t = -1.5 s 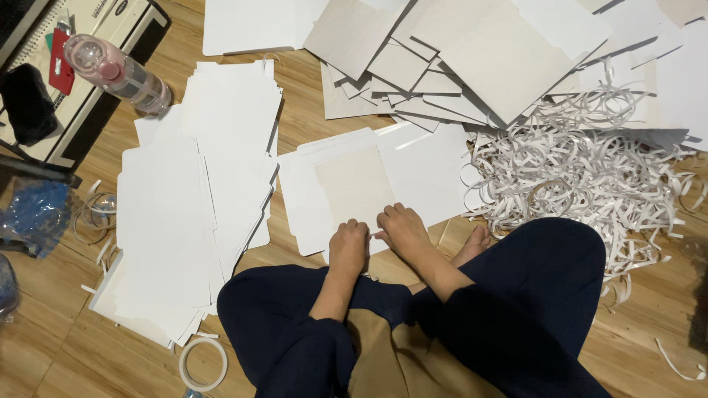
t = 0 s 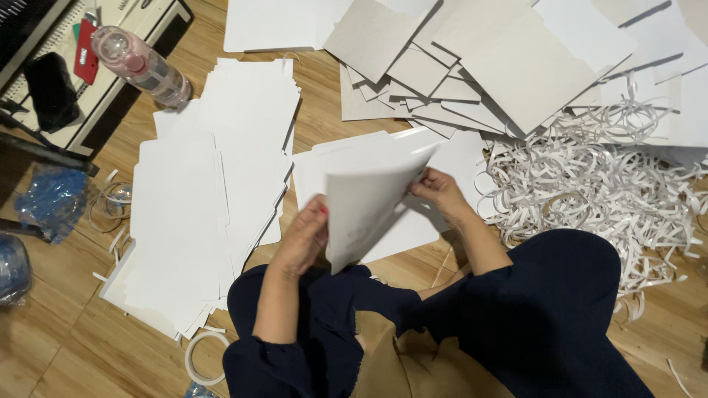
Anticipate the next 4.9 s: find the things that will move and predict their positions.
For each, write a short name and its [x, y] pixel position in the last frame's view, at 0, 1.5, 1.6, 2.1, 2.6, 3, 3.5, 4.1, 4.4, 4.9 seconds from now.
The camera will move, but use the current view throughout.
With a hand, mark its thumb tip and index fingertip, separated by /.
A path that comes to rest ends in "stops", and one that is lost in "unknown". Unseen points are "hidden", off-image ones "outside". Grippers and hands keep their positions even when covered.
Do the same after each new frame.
white and grey cardboard blank with printed edge flaps: [371, 205] [379, 187] [379, 188] [379, 191] [382, 185] [383, 187] [379, 193] [400, 158] [393, 184] [379, 197]
left hand: [328, 208]/[331, 206] [379, 234]/[371, 233] [377, 235]/[369, 231] [350, 245]/[339, 245] [376, 228]/[376, 219] [419, 258]/[397, 219] [364, 238]/[337, 229] [363, 155]/[373, 133] [381, 193]/[356, 178] [355, 197]/[377, 210]
right hand: [411, 187]/[410, 176] [394, 228]/[397, 226] [395, 225]/[399, 220] [415, 217]/[422, 211] [424, 216]/[421, 213] [421, 214]/[423, 211] [433, 206]/[425, 212] [423, 146]/[428, 130] [435, 192]/[437, 172] [415, 190]/[417, 196]

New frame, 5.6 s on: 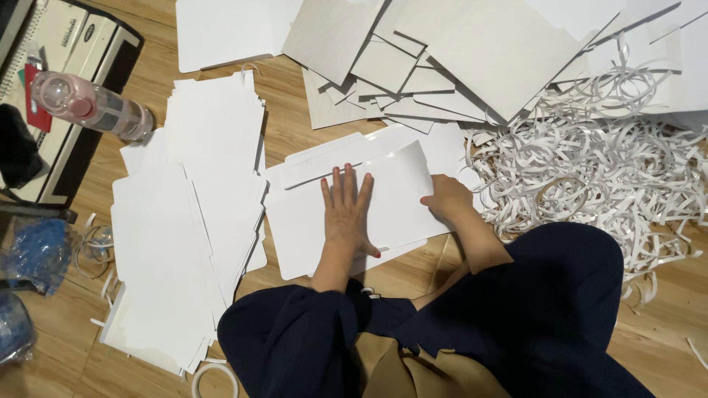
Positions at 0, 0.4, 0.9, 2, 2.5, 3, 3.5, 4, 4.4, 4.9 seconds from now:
thin white tape backing strip: hidden hidden hidden hidden [379, 157] [427, 133] [438, 169] stops
left hand: [381, 256]/[369, 176] [378, 251]/[358, 175] [377, 251]/[353, 174] stops
right hand: [424, 199]/[431, 181] [416, 174]/[423, 145] [373, 162]/[374, 167] [367, 159]/[371, 161] [370, 156]/[374, 157] [447, 117]/[448, 109] [394, 239]/[395, 238] stops

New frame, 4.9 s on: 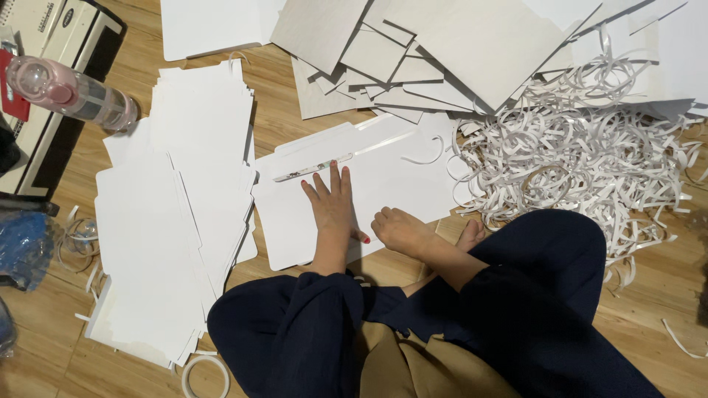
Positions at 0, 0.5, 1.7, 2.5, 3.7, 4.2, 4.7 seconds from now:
white and grey cardboard blank with printed edge flaps: [353, 199] [353, 199] [354, 197] [355, 196] [354, 193] [340, 202] [323, 209]
thin white tape backing strip: hidden [379, 234] [456, 144] [448, 171] hidden hidden hidden
left hand: [365, 244]/[344, 170] [364, 244]/[345, 170] [365, 244]/[344, 169] [365, 244]/[345, 169] [368, 243]/[345, 168] [351, 237]/[336, 180] [322, 216]/[325, 192]
right hand: [383, 230]/[384, 230] [384, 230]/[380, 226] [453, 156]/[454, 143] [392, 175]/[377, 156] [423, 167]/[429, 164] [358, 198]/[359, 174] [334, 194]/[344, 158]

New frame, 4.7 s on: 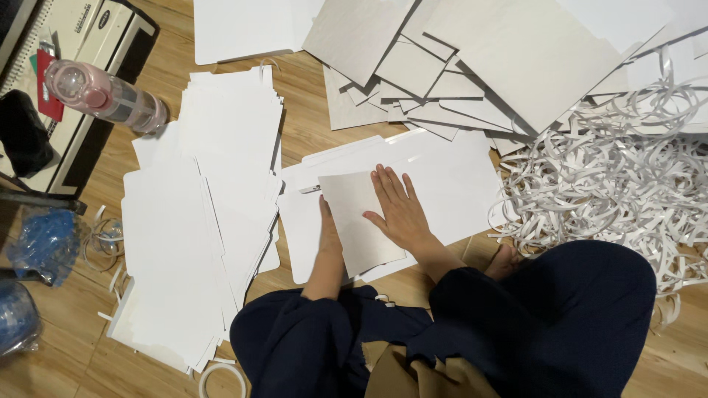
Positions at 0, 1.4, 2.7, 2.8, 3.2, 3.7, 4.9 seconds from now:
white and grey cardboard blank with printed edge flaps: [348, 224] [342, 227] [342, 226] [342, 225] [344, 225] [340, 216] [406, 97]
white and grey cardboard blank: [448, 188] [448, 188] [448, 188] [448, 188] [448, 188] [448, 188] [369, 216]
left hand: [346, 231]/[350, 206] [334, 276]/[315, 199] [368, 270]/[360, 207] [367, 269]/[360, 206] [367, 270]/[360, 208] [381, 259]/[339, 217] [375, 227]/[370, 238]
right hand: [362, 211]/[373, 174] [359, 236]/[362, 187] [382, 170]/[391, 170] [384, 175]/[393, 175] [407, 265]/[411, 263] [396, 231]/[399, 228] [382, 234]/[383, 223]

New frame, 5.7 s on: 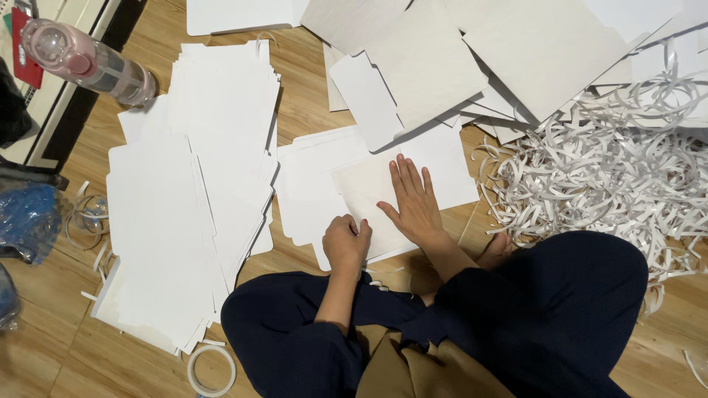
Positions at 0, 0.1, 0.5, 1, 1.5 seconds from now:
left hand: [363, 222]/[357, 236] [364, 222]/[357, 235] [364, 223]/[358, 232] [365, 224]/[347, 216] [390, 240]/[397, 194]
right hand: [377, 201]/[392, 164] [377, 201]/[391, 163] [406, 223]/[398, 179] [427, 232]/[433, 219] [409, 173]/[414, 174]

